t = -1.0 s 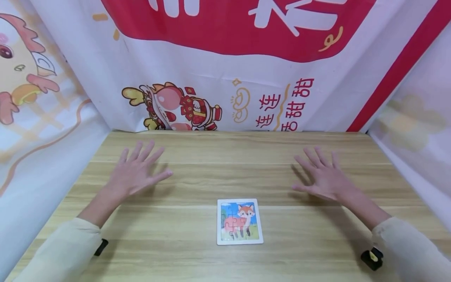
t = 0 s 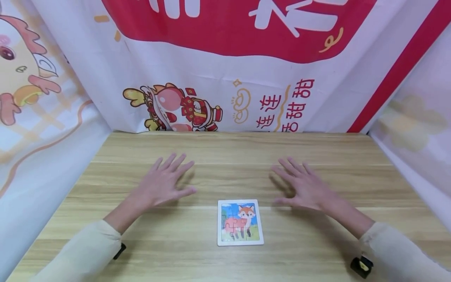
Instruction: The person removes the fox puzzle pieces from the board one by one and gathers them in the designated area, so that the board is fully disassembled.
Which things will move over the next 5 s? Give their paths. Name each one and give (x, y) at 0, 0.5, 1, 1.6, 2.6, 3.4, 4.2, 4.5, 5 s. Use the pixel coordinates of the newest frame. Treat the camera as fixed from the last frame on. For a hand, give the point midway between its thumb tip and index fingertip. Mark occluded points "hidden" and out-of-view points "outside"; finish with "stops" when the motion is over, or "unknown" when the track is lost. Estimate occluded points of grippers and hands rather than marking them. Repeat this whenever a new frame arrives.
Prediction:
left hand: (191, 174) (205, 185) (214, 198) (217, 209) stops
right hand: (269, 183) (260, 195) (254, 206) (248, 219) stops

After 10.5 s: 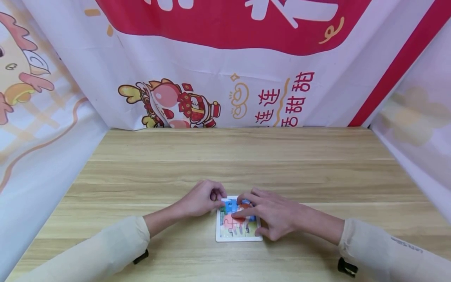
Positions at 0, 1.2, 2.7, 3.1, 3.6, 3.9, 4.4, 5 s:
blue and green sky corner puzzle piece: (227, 204) (227, 197) (214, 167) (212, 158) (212, 150) stops
left hand: (222, 202) (222, 193) (209, 162) (207, 154) (207, 147) stops

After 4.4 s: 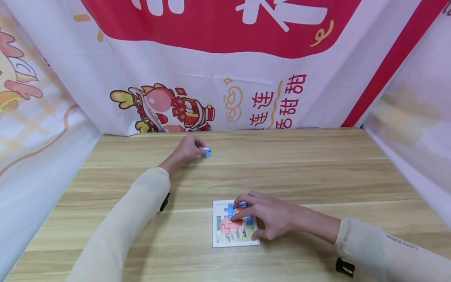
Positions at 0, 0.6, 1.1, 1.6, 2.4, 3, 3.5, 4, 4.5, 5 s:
left hand: (203, 150) (203, 152) (205, 154) (211, 165) (222, 196) (223, 210) stops

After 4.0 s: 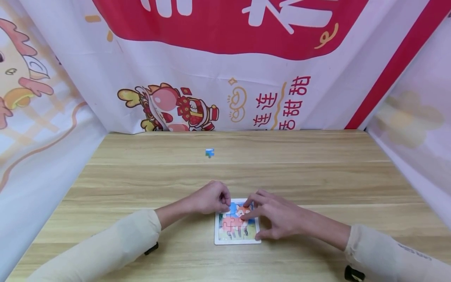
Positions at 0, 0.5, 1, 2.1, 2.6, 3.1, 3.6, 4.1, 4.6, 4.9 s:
blue puzzle piece with fox ear: (235, 208) (236, 208) (236, 207) (236, 201) (235, 192) (231, 175) (231, 167) (232, 159) (234, 153) (233, 151)
left hand: (225, 208) (225, 208) (227, 206) (228, 199) (227, 188) (223, 173) (224, 165) (226, 157) (227, 151) (226, 149)

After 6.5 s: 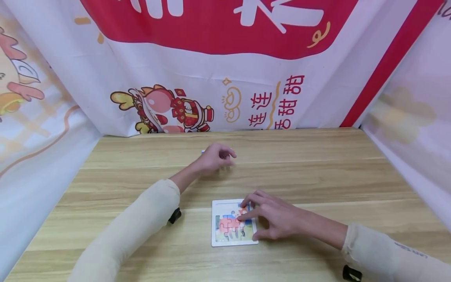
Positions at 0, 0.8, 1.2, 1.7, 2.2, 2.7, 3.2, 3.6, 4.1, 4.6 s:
orange fox head corner puzzle piece: (244, 209) (244, 209) (244, 209) (244, 209) (244, 206) (244, 206) (244, 206) (245, 205) (245, 203) (250, 189)
left hand: (231, 160) (230, 186) (227, 203) (227, 216) (232, 222) stops
right hand: (240, 228) (242, 226) (241, 218) (237, 209) (237, 207) (238, 207) (237, 207) (239, 205) (240, 199) (246, 186)

